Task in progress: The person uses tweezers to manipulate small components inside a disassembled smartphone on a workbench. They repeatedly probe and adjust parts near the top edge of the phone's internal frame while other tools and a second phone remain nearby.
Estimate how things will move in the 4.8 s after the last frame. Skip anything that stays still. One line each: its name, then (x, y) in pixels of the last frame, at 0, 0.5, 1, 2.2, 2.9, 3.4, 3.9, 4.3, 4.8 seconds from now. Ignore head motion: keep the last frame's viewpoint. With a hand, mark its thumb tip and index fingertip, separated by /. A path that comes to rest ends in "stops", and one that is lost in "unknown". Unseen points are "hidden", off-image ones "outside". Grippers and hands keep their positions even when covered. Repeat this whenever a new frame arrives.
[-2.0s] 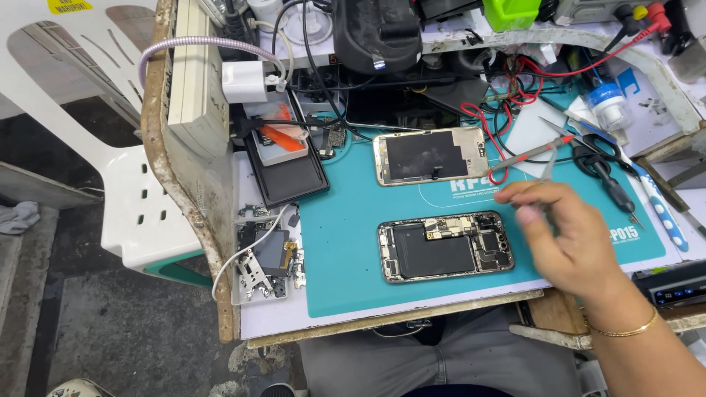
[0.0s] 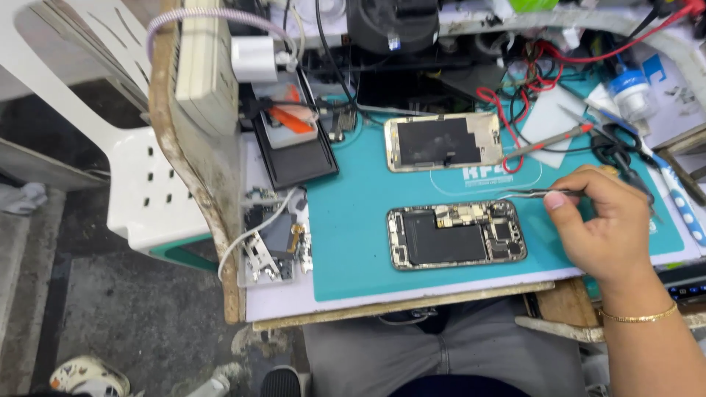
curved metal tweezers: (546, 193) (554, 197) (549, 202) (543, 200) (541, 200) (529, 200) (519, 194) (514, 194) (511, 195)
right hand: (552, 191)/(554, 199) (547, 193)/(571, 207) (540, 198)/(565, 213) (534, 199)/(564, 211) (532, 201)/(561, 212) (528, 201)/(530, 197) (546, 194)/(516, 185) (539, 192)/(509, 187) (540, 193)/(510, 188)

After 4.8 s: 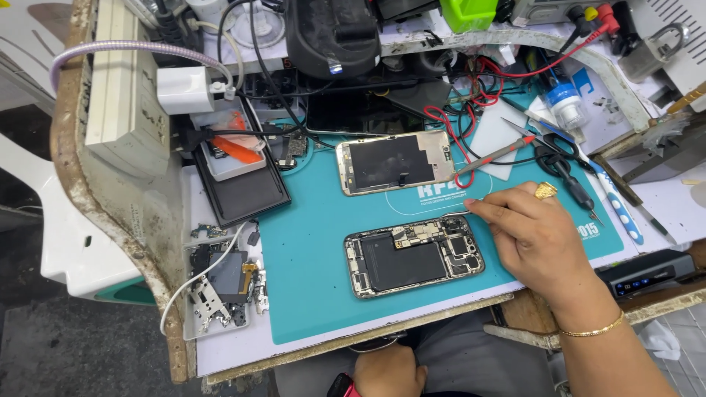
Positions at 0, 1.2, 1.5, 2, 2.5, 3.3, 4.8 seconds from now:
right hand: (497, 209)/(469, 206) (489, 214)/(472, 205) (492, 215)/(482, 213) (489, 217)/(481, 217) (490, 218)/(476, 218) (482, 219)/(468, 214) (489, 217)/(484, 219)

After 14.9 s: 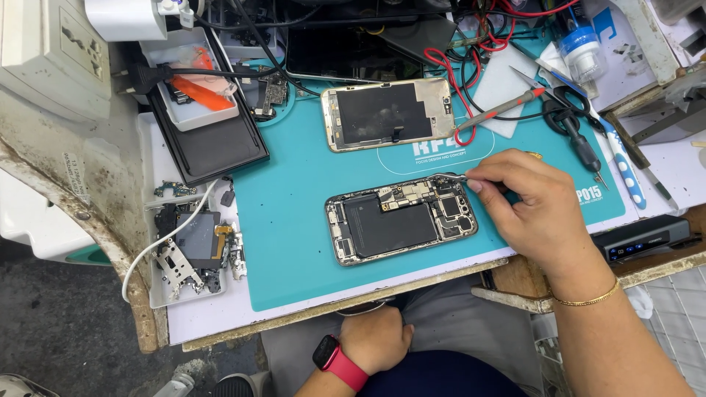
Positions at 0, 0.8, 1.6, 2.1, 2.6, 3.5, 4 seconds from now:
curved metal tweezers: (469, 179) (472, 179) (488, 167) (486, 172) (493, 178) (599, 216) (573, 164)
right hand: (472, 180)/(469, 178) (474, 178)/(469, 177) (492, 166)/(488, 161) (490, 171)/(489, 173) (496, 173)/(493, 180) (600, 236)/(558, 200) (581, 131)/(565, 148)

